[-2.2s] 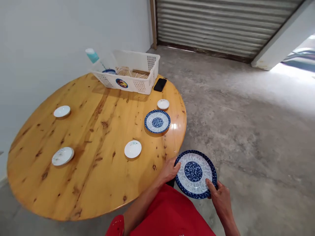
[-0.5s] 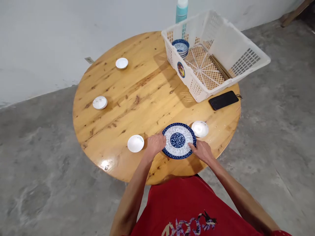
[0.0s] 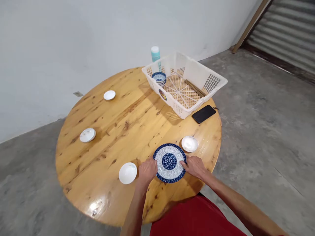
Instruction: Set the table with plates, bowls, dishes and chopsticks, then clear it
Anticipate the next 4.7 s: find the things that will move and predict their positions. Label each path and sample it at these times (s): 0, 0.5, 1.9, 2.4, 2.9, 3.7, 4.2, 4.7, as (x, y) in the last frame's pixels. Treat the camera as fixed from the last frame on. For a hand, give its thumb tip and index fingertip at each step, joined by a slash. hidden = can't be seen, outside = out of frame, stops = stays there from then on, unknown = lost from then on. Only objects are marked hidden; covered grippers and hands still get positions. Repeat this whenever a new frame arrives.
blue and white patterned plate: (169, 162) (169, 163) (168, 162) (171, 169) (181, 180) (251, 156) (269, 117) (227, 65)
left hand: (155, 161)/(153, 163) (156, 161)/(152, 156) (156, 157)/(158, 157) unknown
right hand: (181, 161)/(186, 162) (181, 161)/(187, 163) (178, 161)/(179, 160) (184, 170)/(183, 165) (196, 181)/(194, 175) (264, 154)/(254, 155) (279, 114)/(273, 120) (230, 69)/(232, 72)

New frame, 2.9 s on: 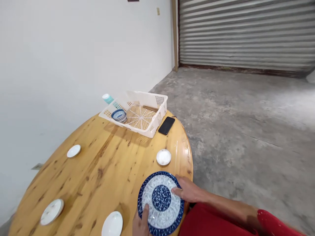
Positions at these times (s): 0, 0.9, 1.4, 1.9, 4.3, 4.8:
blue and white patterned plate: (161, 200) (203, 143) (193, 112) (150, 93) (145, 121) (146, 120)
right hand: (174, 191)/(173, 186) (209, 136)/(207, 140) (198, 107)/(200, 111) (156, 93)/(160, 93) (148, 114)/(149, 116) (143, 89)/(138, 89)

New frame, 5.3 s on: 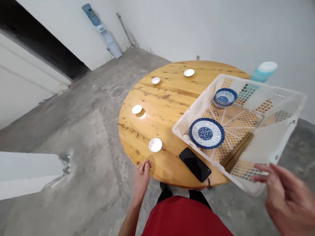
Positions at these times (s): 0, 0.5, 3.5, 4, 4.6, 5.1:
left hand: (147, 164)/(149, 163) (115, 199)/(121, 198) unknown

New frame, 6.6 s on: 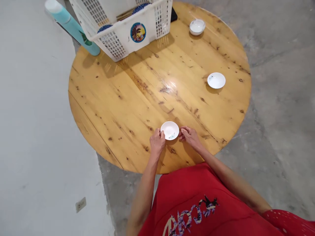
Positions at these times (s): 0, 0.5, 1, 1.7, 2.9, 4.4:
small white dish: (170, 130) (169, 130) (169, 130) (198, 149) (254, 138) (278, 60)
small white dish: (216, 81) (216, 81) (216, 81) (216, 81) (216, 81) (216, 62)
left hand: (162, 132)/(163, 133) (162, 130)/(160, 130) (163, 131)/(164, 135) (197, 149)/(194, 151) (250, 137)/(246, 140) (224, 59)/(221, 65)
right hand: (182, 129)/(179, 130) (177, 129)/(175, 129) (178, 129)/(176, 129) (206, 147)/(203, 146) (267, 139)/(256, 138) (289, 53)/(278, 64)

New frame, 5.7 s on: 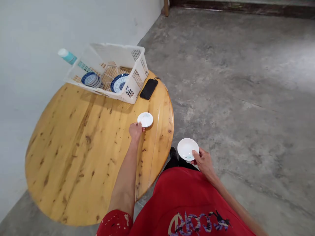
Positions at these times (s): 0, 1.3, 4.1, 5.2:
small white dish: (188, 149) (154, 118) (157, 132) (188, 78)
small white dish: (145, 119) (152, 125) hidden hidden
left hand: (141, 123)/(143, 127) (146, 128)/(147, 129) unknown
right hand: (192, 151)/(191, 153) (157, 118)/(160, 120) (161, 127)/(162, 131) unknown

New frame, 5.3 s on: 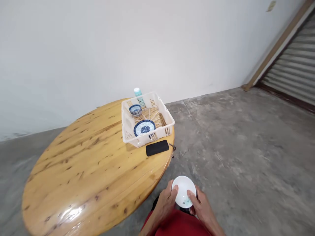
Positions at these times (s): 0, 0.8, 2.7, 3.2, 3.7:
small white dish: (184, 191) (156, 129) hidden (149, 107) (148, 105)
left hand: (177, 185)/(179, 188) (149, 128)/(154, 130) unknown
right hand: (188, 190)/(185, 194) (157, 128)/(160, 134) unknown

